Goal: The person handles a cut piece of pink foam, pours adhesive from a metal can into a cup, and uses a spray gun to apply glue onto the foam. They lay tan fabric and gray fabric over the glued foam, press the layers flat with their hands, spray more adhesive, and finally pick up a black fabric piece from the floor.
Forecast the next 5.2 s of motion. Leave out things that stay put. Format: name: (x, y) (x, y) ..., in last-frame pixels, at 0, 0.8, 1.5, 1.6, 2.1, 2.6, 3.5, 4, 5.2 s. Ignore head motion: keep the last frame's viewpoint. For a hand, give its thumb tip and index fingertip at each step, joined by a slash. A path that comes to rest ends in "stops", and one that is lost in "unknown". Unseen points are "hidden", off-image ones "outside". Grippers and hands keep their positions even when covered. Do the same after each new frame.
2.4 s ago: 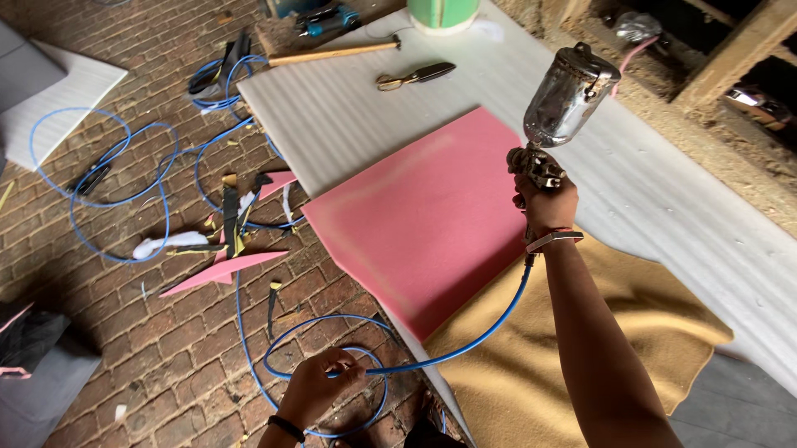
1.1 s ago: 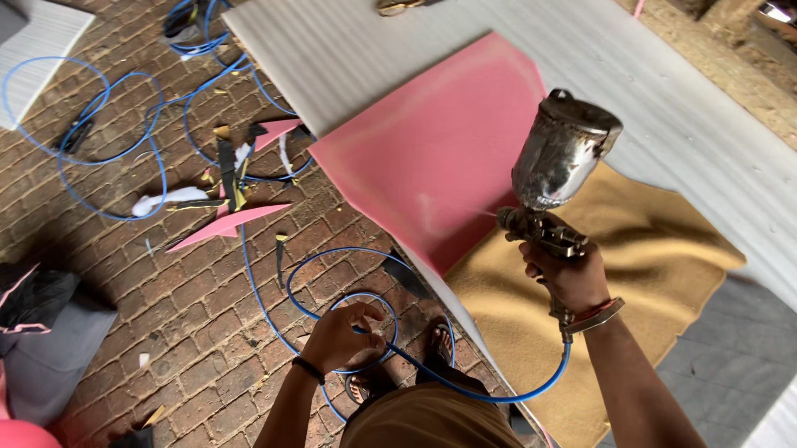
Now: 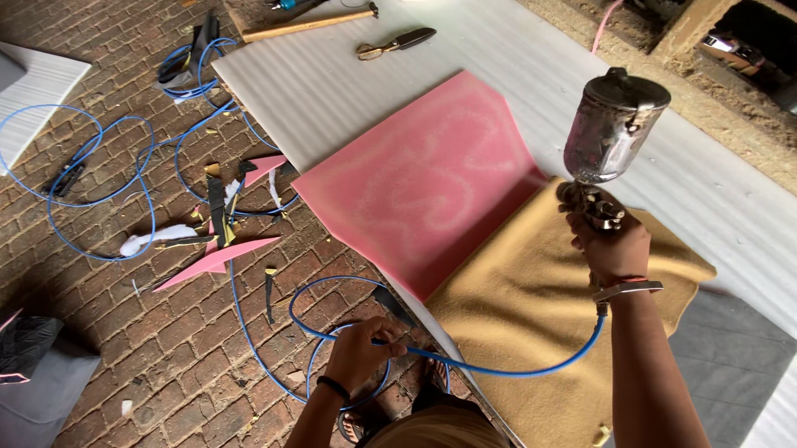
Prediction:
metal spray gun: (601, 168) (546, 255) outside outside outside outside outside outside hidden
blue air hose: (504, 372) (462, 433) outside outside outside outside (290, 378) stops
tan fabric with gray backing: (560, 311) (560, 311) (560, 311) (560, 311) (560, 311) (560, 311) (556, 321) (566, 318) (598, 336)
left hand: (403, 353)/(394, 335) (368, 376)/(361, 354) outside outside outside outside outside/(541, 430) outside/(552, 439) (567, 426)/(582, 430)
right hand: (572, 214)/(577, 200) (526, 288)/(529, 257) outside outside outside outside outside outside (691, 411)/(656, 404)

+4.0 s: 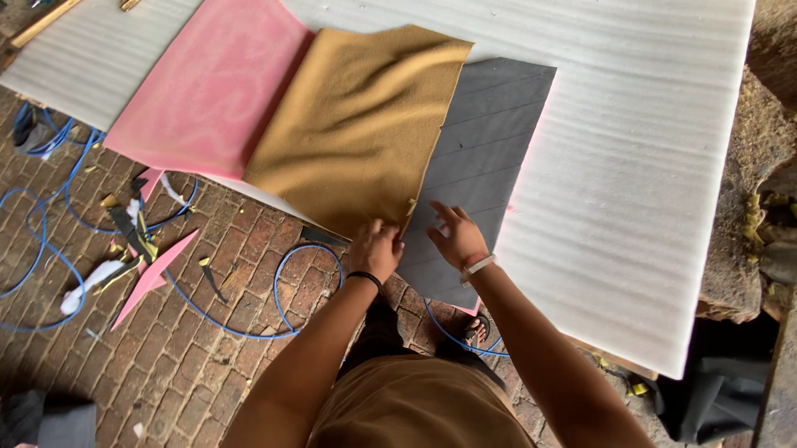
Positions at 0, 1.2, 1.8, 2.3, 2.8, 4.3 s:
tan fabric with gray backing: (380, 137) (371, 120) (329, 119) (270, 98) (249, 104) (299, 133)
left hand: (403, 245)/(396, 229) (353, 192)/(358, 186) (160, 101)/(144, 88) (67, 103)/(60, 102) (136, 148)/(129, 147) (279, 132)/(291, 98)
right hand: (431, 233)/(434, 204) (472, 148)/(470, 166) (417, 20)/(414, 24) unknown

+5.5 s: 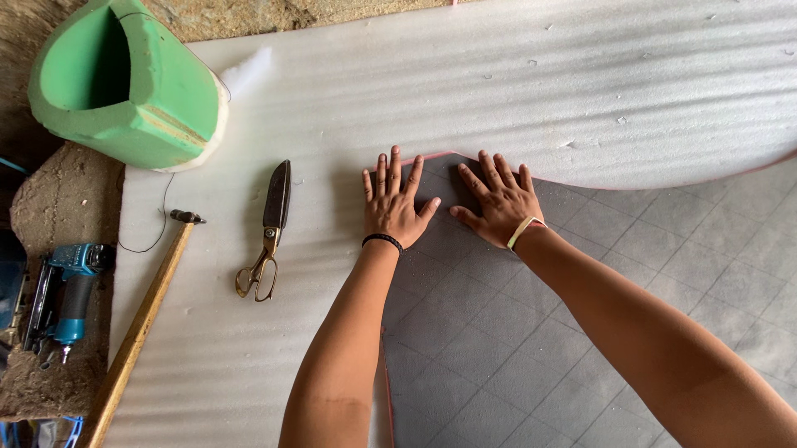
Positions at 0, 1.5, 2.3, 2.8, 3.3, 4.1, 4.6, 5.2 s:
long flat metal blade: hidden (584, 146) (410, 160) (449, 158) (522, 110) (504, 180) (532, 190) (565, 205)
thin pink foam strip: hidden hidden hidden hidden (475, 75) (456, 135) stops
left hand: (437, 198)/(418, 153) (373, 176)/(388, 176) (375, 183)/(385, 182) (376, 185)/(386, 183) (408, 181)/(412, 181) (436, 166)/(452, 177) (436, 169)/(451, 182) (436, 172)/(449, 184)
right hand: (450, 209)/(460, 163) (636, 195)/(631, 191) (465, 140)/(459, 144) (509, 135)/(496, 140) (575, 154)/(570, 143) (566, 190)/(557, 191) (595, 194)/(585, 193) (642, 207)/(630, 208)

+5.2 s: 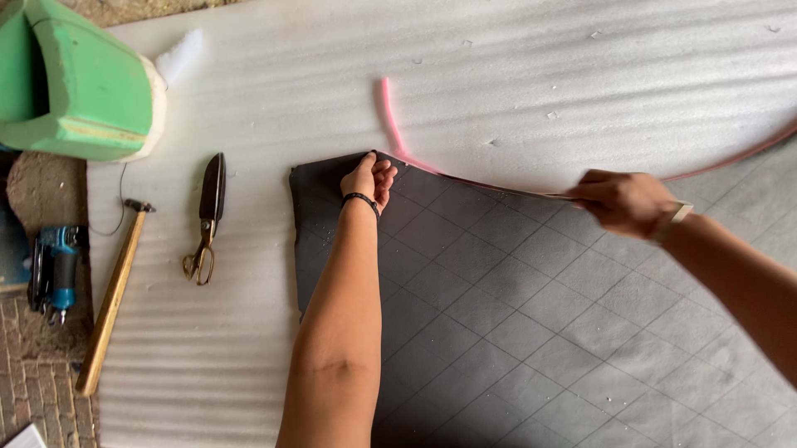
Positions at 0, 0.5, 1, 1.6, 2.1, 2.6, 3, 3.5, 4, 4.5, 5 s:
tan fabric with gray backing: (536, 311) (536, 311) (536, 311) (536, 311) (536, 311) (536, 311) (536, 311) (616, 308) (645, 320) (414, 288) (355, 294)
long flat metal blade: (504, 189) (507, 179) (538, 167) (446, 173) (496, 132) (603, 119) stops
thin pink foam strip: (394, 124) (394, 124) (511, 109) (622, 58) stops
left hand: (372, 153)/(385, 165) (373, 153)/(386, 164) (374, 150)/(387, 162) (288, 349)/(295, 334) (217, 440)/(238, 406) (334, 375)/(411, 319) outside/(643, 419) (730, 447)/(730, 431) (653, 373)/(634, 350) (263, 369)/(260, 359) (132, 406)/(121, 400)
right hand: (570, 201)/(561, 200) (574, 202)/(565, 195) (604, 206)/(595, 195) (470, 246)/(457, 227) (502, 204)/(492, 195) outside (732, 381)/(760, 351) outside (653, 415)/(648, 388) (631, 398)/(626, 371) (655, 413)/(658, 387)

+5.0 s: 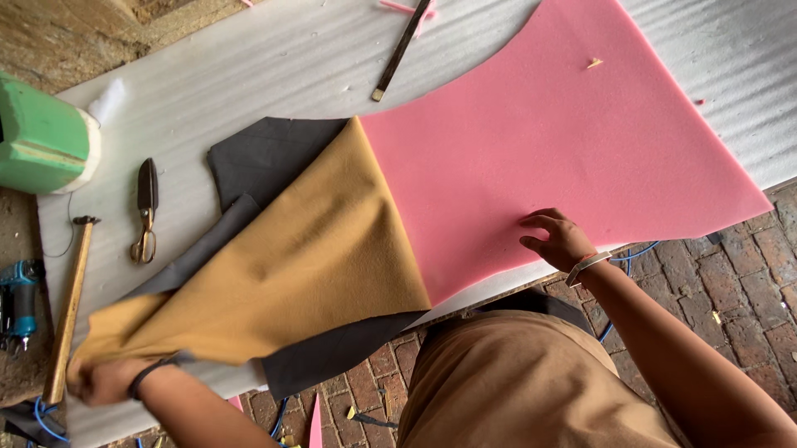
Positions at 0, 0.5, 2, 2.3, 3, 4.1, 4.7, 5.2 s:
metal spray gun: outside outside outside outside outside (582, 148) (504, 139) (543, 3)
blue air hose: (626, 264) (626, 264) (626, 264) (626, 264) outside (745, 253) (685, 230) (655, 221)
tan fabric with gray backing: (293, 261) (297, 240) hidden hidden (290, 233) stops
left hand: (87, 366)/(76, 365) (387, 258)/(346, 247) (732, 153)/(722, 147) outside outside (683, 220)/(625, 209) (580, 350)/(556, 341) (574, 335)/(553, 324)
right hand: (522, 240)/(521, 224) (585, 96)/(589, 71) outside outside outside (616, 209)/(583, 167) (531, 187)/(523, 182) (543, 89)/(529, 74)

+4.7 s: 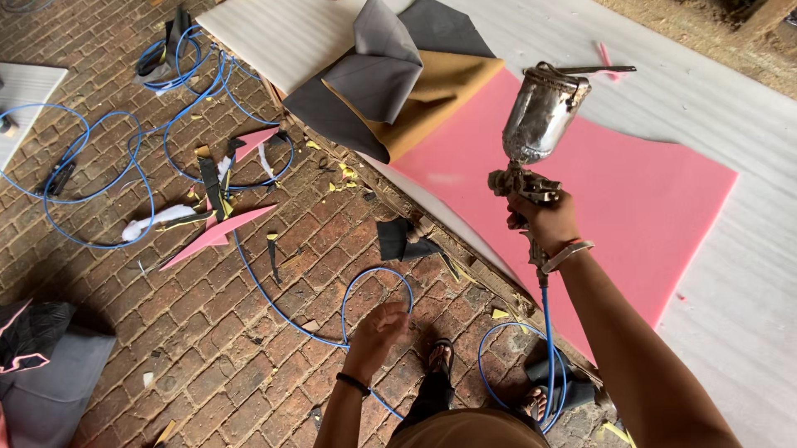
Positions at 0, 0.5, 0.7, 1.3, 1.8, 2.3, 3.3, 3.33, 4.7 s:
metal spray gun: (536, 147) (644, 88) (680, 98) outside outside (731, 398) (719, 244) (726, 238) outside
blue air hose: (548, 342) (539, 307) (553, 322) (643, 389) outside outside (604, 441) (608, 442) outside
left hand: (405, 321)/(403, 308) (415, 310)/(415, 301) (431, 304)/(431, 293) (485, 318)/(482, 307) (527, 333)/(525, 321) (509, 331)/(509, 324) (453, 296)/(457, 291) (456, 295)/(460, 291) (526, 324)/(528, 320)
right hand: (513, 197)/(514, 193) (587, 142)/(593, 129) (614, 145)/(619, 136) (774, 217)/(777, 215) outside (692, 445)/(690, 431) (659, 293)/(668, 276) (666, 289)/(675, 272) outside

